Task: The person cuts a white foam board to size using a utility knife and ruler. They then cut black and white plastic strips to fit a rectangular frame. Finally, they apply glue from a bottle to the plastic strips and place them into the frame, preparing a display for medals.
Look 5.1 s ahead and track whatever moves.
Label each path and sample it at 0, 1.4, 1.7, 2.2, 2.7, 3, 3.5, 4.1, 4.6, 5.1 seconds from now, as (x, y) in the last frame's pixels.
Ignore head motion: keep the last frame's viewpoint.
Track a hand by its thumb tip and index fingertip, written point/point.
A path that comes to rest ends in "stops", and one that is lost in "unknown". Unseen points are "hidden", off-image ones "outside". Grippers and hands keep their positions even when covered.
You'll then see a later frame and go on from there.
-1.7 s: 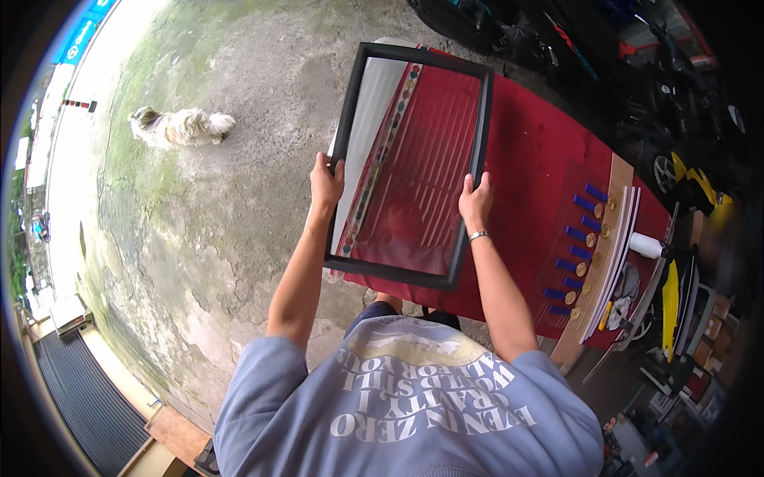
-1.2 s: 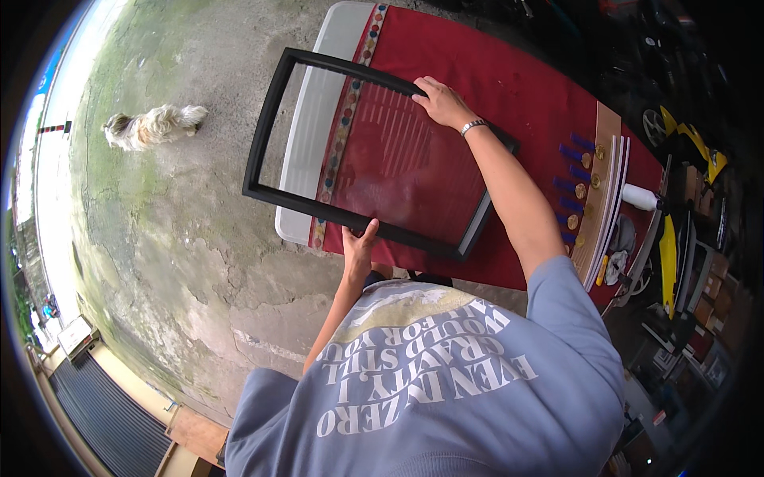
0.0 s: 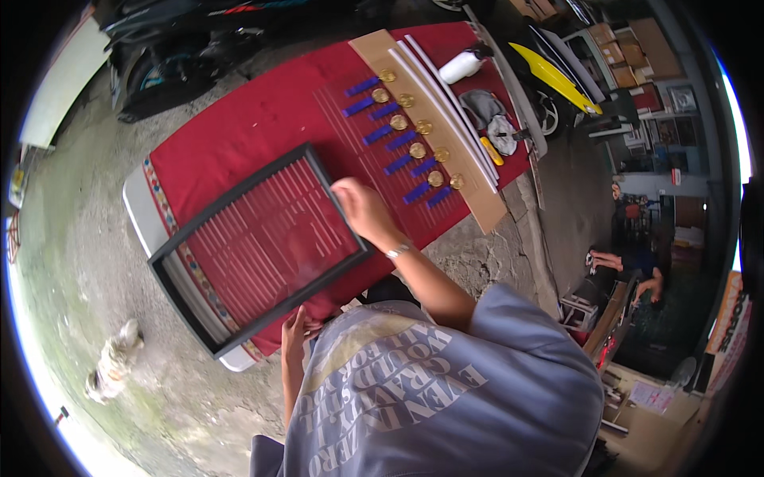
black and white plastic strip: (444, 116) (432, 100) (425, 88) (352, 123) (347, 147) (392, 219) (333, 280) (311, 294) (318, 284) (326, 286)
yellow utility knife: (491, 150) (491, 150) (491, 150) (491, 150) (480, 150) (494, 158) (455, 187) (425, 213) (424, 209) (449, 208)
left hand: (300, 308)/(307, 318) (458, 179)/(450, 181) (480, 144)/(470, 140) (404, 175)/(396, 172) (382, 233)/(370, 232) (366, 276)/(360, 265) (311, 304)/(308, 293) (284, 311)/(278, 299) (266, 324)/(261, 309) (259, 335)/(252, 322)
right hand: (331, 191)/(331, 187) (478, 161)/(474, 162) (482, 165)/(477, 166) (507, 142)/(505, 142) (479, 160)/(482, 149) (486, 165)/(490, 161) (445, 179)/(439, 185) (417, 205)/(418, 211) (421, 205)/(418, 214) (441, 204)/(431, 211)

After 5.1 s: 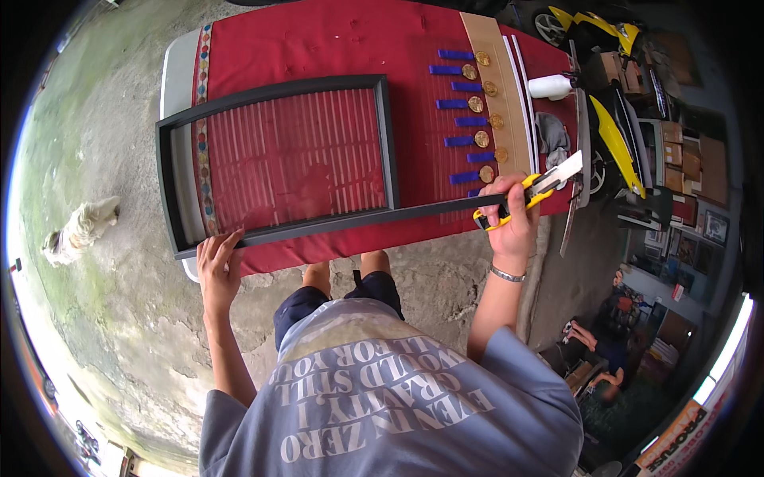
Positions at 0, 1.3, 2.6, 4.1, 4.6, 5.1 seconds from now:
black and white plastic strip: (346, 221) (301, 229) (502, 117) (445, 100) (311, 221) (306, 232)
yellow utility knife: (529, 192) (445, 192) (543, 229) (532, 174) (444, 211) (446, 198)
left hand: (239, 249)/(238, 230) (260, 234)/(259, 222) (448, 180)/(457, 167) (478, 174)/(486, 162) (357, 223)/(361, 207) (308, 232)/(306, 218)
right hand: (516, 186)/(499, 190) (435, 190)/(436, 194) (538, 219)/(534, 220) (520, 179)/(524, 175) (452, 218)/(450, 203) (437, 200)/(442, 197)

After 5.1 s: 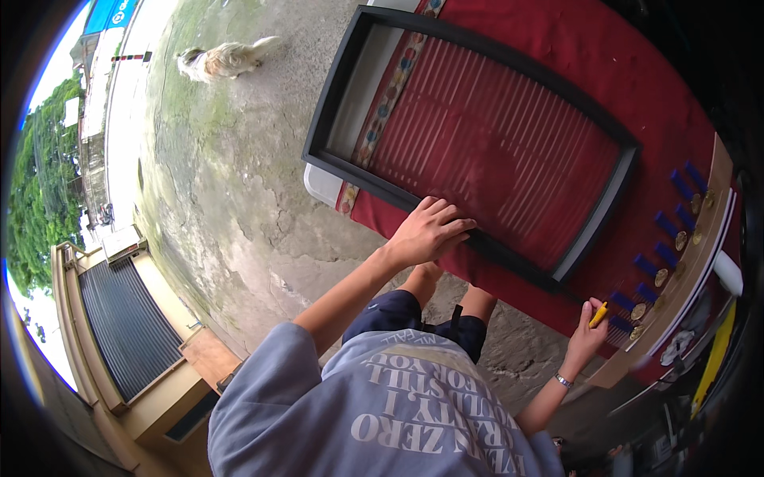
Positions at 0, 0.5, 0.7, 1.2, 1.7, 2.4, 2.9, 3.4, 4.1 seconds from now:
black and white plastic strip: (460, 231) (464, 232) (478, 239) (482, 242) stops
yellow utility knife: (599, 314) (588, 307) (584, 309) (536, 312) (529, 308) (528, 308) (527, 309) (527, 309) (530, 323)
left hand: (463, 237)/(474, 223) (514, 270)/(529, 257) (540, 284)/(548, 279) (531, 281)/(545, 279) (528, 282)/(548, 281) (528, 281)/(548, 281) (529, 280)/(548, 281) (529, 282)/(549, 281) (535, 275)/(551, 275)
right hand: (589, 302)/(593, 301) (581, 295)/(584, 295) (578, 297)/(582, 297) (530, 311)/(545, 305) (522, 306)/(540, 298) (520, 306)/(539, 298) (519, 307)/(540, 298) (520, 306)/(539, 298) (526, 315)/(540, 310)

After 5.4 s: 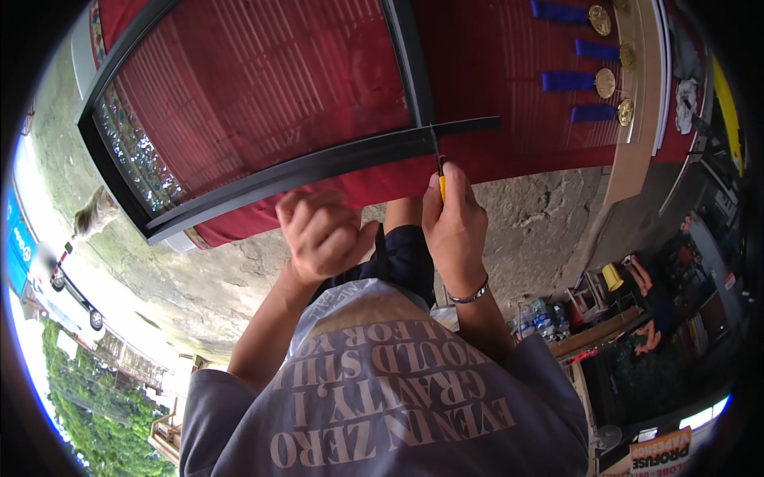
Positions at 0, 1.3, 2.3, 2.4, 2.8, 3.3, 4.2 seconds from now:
black and white plastic strip: (304, 167) (299, 169) (297, 170) (297, 169) (286, 172) (285, 172) (243, 187)
yellow utility knife: (442, 181) (445, 177) (446, 184) (445, 187) (449, 197) (477, 135) (471, 141)
left hand: (367, 213)/(353, 228) (418, 148)/(425, 135) (419, 145)/(424, 134) (420, 145)/(424, 135) (419, 146)/(423, 135) (355, 202)/(340, 205) (248, 185)/(241, 166)
right hand: (433, 183)/(445, 161) (437, 178)/(447, 154) (438, 183)/(447, 163) (437, 184)/(447, 163) (441, 193)/(453, 176) (461, 145)/(494, 114) (380, 139)/(368, 124)

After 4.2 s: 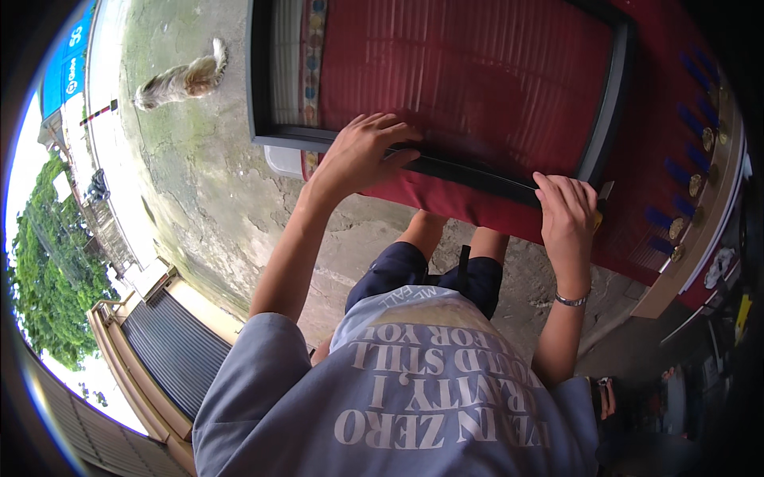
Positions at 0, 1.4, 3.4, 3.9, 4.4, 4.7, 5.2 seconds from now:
black and white plastic strip: (418, 155) (582, 207) (448, 273) (209, 212) (188, 192) (182, 183) (189, 227)
black and white plastic strip: (718, 233) (718, 233) (514, 247) (340, 165) (303, 148) (293, 141) (266, 197)
left hand: (412, 154)/(415, 135) (413, 182)/(426, 163) (418, 194)/(468, 124) (249, 202)/(274, 175) (214, 190)/(226, 177) (204, 189)/(209, 178) (113, 184)/(113, 148)
right hand: (543, 189)/(540, 173) (685, 253)/(700, 240) (584, 392)/(604, 399) (481, 379)/(504, 380) (440, 359)/(461, 356) (430, 348)/(454, 339) (461, 340)/(469, 314)

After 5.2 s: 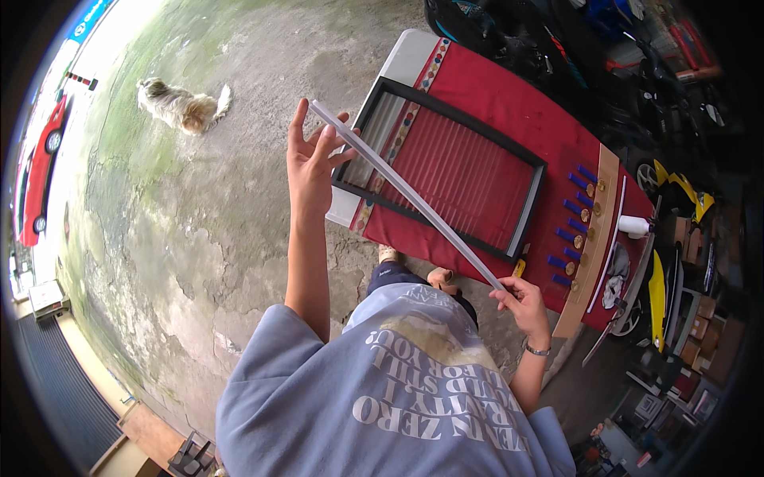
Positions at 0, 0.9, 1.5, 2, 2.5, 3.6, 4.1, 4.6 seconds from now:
black and white plastic strip: (408, 193) (395, 227) (429, 242) (431, 237) (434, 236) (428, 231) stops
black and white plastic strip: (420, 206) (408, 233) (445, 243) (456, 236) (460, 236) (441, 224) stops
left hand: (329, 128)/(309, 104) (304, 177)/(287, 170) (313, 200)/(304, 196) (301, 199)/(290, 192) (303, 201)/(294, 193) (329, 198)/(318, 195) stops
right hand: (497, 291)/(495, 284) (500, 287)/(502, 271) (503, 272)/(502, 259) (509, 264)/(513, 251) (513, 263)/(515, 254) stops

